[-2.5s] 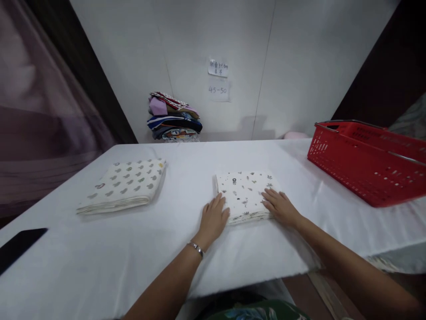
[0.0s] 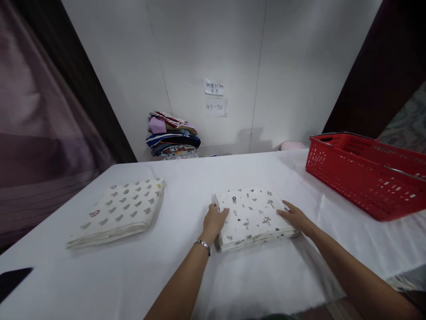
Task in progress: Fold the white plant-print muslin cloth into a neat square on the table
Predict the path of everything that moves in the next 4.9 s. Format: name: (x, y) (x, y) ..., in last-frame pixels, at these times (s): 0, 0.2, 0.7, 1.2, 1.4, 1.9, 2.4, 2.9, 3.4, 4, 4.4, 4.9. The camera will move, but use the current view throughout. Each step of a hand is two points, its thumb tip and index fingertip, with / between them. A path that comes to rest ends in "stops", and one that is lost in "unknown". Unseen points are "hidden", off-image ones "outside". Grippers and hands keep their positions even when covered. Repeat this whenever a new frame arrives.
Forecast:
white plant-print muslin cloth: (254, 215) (249, 210) (238, 214) (236, 213) stops
left hand: (227, 208)/(216, 205) (221, 195)/(209, 189) (212, 202)/(205, 198) (206, 212)/(201, 204) (198, 215)/(201, 212) (196, 225)/(203, 223) (195, 226)/(203, 223) (194, 227)/(203, 225) (194, 229)/(202, 227) (195, 228)/(198, 230) (191, 228)/(194, 232) (190, 231)/(195, 231)
right hand: (279, 210)/(283, 201) (274, 210)/(279, 201) (268, 221)/(270, 207) (263, 242)/(257, 234) (263, 242)/(257, 236) stops

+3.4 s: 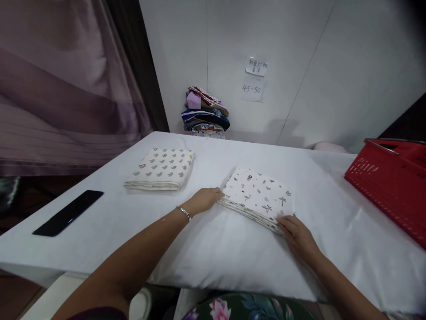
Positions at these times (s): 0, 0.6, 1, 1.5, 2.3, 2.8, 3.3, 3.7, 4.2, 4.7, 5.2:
left hand: (219, 199)/(225, 199) (220, 198)/(221, 201) (215, 197)/(218, 201) (214, 199)/(218, 201) (246, 204)/(245, 192) (246, 211)/(244, 193) (244, 209)/(244, 191) (226, 190)/(221, 184) (225, 186)/(223, 179) (224, 170)/(220, 168) (222, 183)/(220, 181)
right hand: (282, 225)/(275, 222) (280, 226)/(274, 222) (280, 226)/(275, 223) (281, 226)/(275, 223) (281, 231)/(274, 222) (266, 220)/(259, 204) (255, 227)/(249, 206) (267, 183)/(266, 176) (271, 183)/(275, 183) (274, 191)/(275, 189) (239, 214)/(235, 197)

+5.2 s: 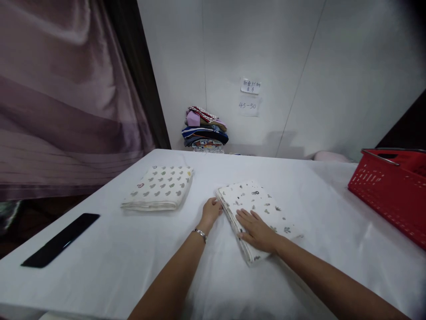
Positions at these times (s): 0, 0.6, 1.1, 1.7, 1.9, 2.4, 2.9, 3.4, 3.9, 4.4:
right hand: (238, 236)/(234, 216) (230, 205)/(228, 201) (228, 200)/(227, 205) (225, 201)/(223, 204) (227, 200)/(221, 202) (225, 191)/(221, 191) (224, 190)/(219, 190) (222, 190)/(218, 191) (221, 191)/(216, 191) (222, 194)/(216, 191)

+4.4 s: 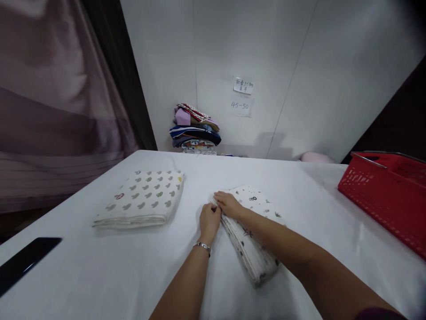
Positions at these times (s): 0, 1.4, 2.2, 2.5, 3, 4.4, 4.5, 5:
left hand: (217, 208)/(218, 211) (218, 207)/(219, 210) (229, 204)/(230, 196) (235, 203)/(233, 196) (241, 214)/(238, 204) (246, 211)/(232, 199) (243, 207)/(229, 196) unknown
right hand: (219, 202)/(212, 199) (223, 248)/(222, 220) (227, 279)/(224, 245) (228, 278)/(226, 248) (232, 301)/(229, 264) (257, 211)/(258, 200) (257, 210)/(257, 199) (244, 196)/(245, 187)

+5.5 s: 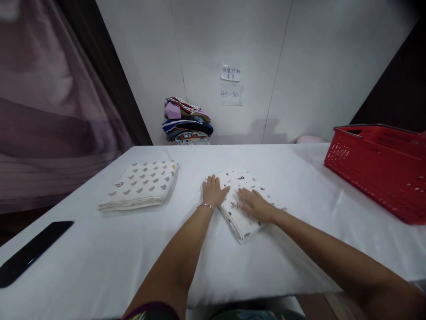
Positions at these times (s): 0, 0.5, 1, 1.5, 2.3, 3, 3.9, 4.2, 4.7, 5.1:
white plant-print muslin cloth: (242, 201) (243, 202) (243, 200) (241, 201) (245, 202) (249, 208) stops
left hand: (229, 187)/(218, 178) (229, 187)/(218, 178) (243, 203)/(235, 191) (242, 207)/(235, 194) (241, 210)/(235, 195) (226, 198)/(220, 189) (229, 208)/(224, 199) stops
right hand: (239, 205)/(236, 192) (238, 247)/(232, 224) (237, 246)/(232, 223) (263, 207)/(262, 194) (273, 204)/(273, 199) (255, 185)/(261, 176) (245, 182)/(241, 177) (233, 176)/(228, 171) (229, 177)/(225, 173) (229, 176)/(228, 175)

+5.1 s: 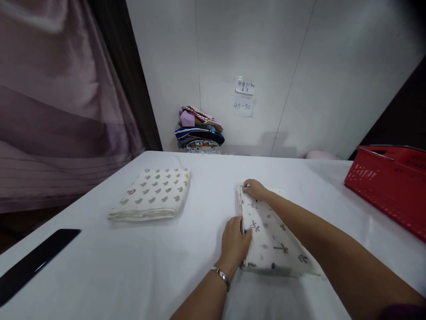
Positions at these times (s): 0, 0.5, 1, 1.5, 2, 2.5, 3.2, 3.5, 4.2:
right hand: (245, 190)/(244, 189) (245, 188)/(244, 188) (246, 188)/(242, 187) (244, 188)/(241, 188) (245, 185)/(241, 184) (242, 187)/(238, 188) (238, 194)/(238, 187) (241, 201)/(239, 193) (245, 203)/(242, 194)

